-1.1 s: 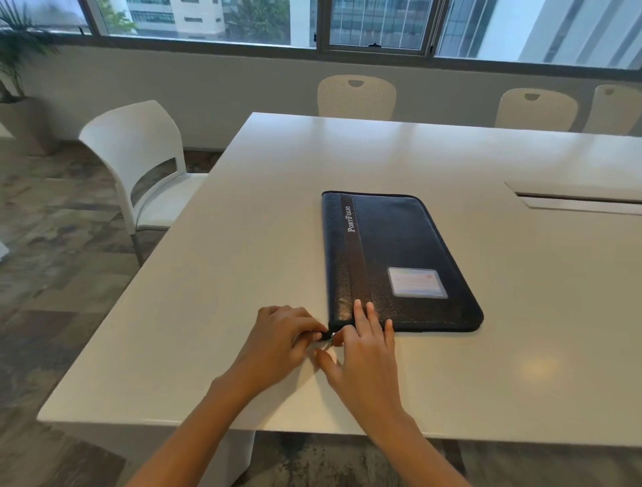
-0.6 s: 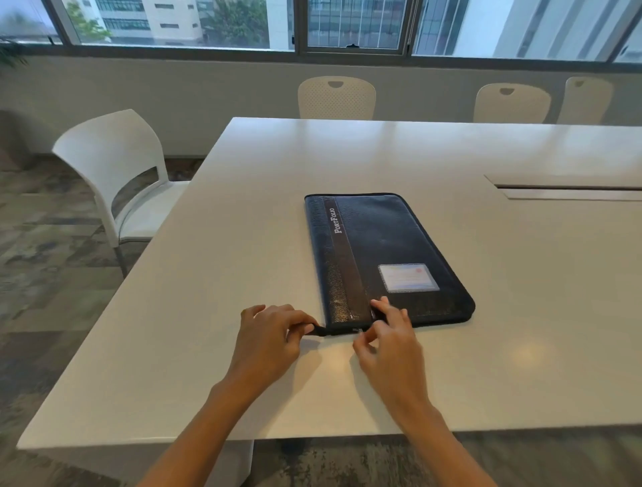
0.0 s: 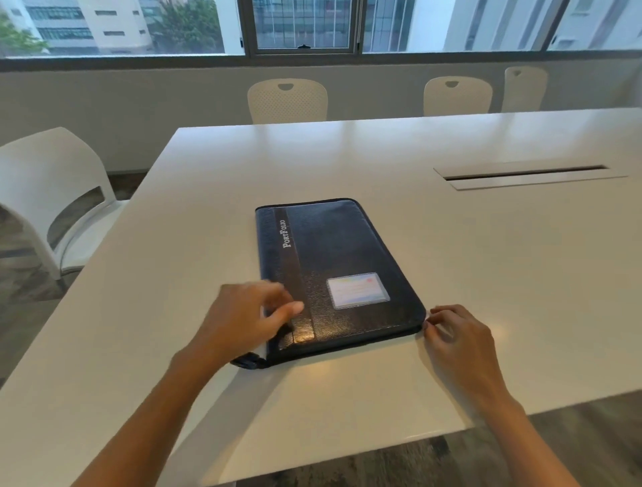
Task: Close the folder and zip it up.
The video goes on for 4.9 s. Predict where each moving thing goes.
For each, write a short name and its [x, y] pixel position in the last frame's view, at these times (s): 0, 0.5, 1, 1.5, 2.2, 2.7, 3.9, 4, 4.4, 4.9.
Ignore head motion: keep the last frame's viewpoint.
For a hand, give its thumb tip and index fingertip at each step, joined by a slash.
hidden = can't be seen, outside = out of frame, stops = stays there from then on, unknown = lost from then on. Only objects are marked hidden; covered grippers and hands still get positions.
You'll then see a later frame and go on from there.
left hand: [311, 304]/[302, 307] [424, 285]/[412, 283] [420, 272]/[412, 276] [424, 274]/[416, 277] [328, 200]/[317, 198] [327, 200]/[319, 194] [301, 206]/[259, 201] [300, 206]/[259, 201] [299, 208]/[260, 202] [284, 225]/[253, 228]
right hand: [426, 329]/[426, 326] [426, 327]/[429, 327] [418, 281]/[422, 285] [378, 220]/[382, 224] [372, 218]/[374, 221] [360, 196]/[358, 197] [289, 194]/[292, 197] [279, 195]/[281, 197] [270, 198]/[272, 199] [349, 221]/[367, 217]

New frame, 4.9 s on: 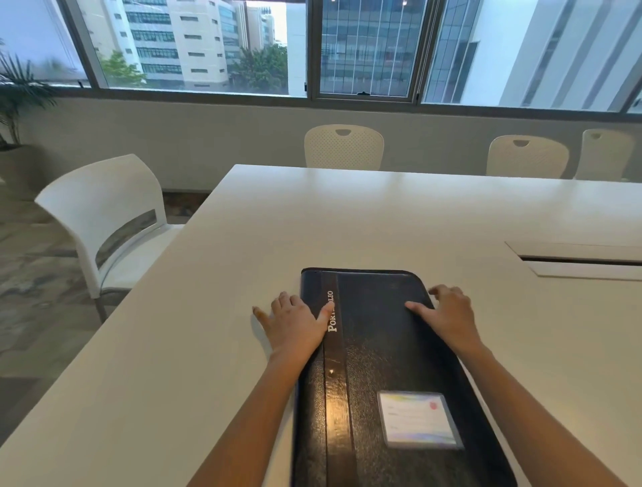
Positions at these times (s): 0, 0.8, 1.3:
black zippered portfolio folder: [383, 363] [343, 370] [248, 339]
left hand: [330, 302]/[293, 295] [281, 329]/[258, 333] [185, 312]/[165, 321]
right hand: [407, 304]/[428, 301] [395, 350]/[410, 349] [303, 318]/[314, 312]

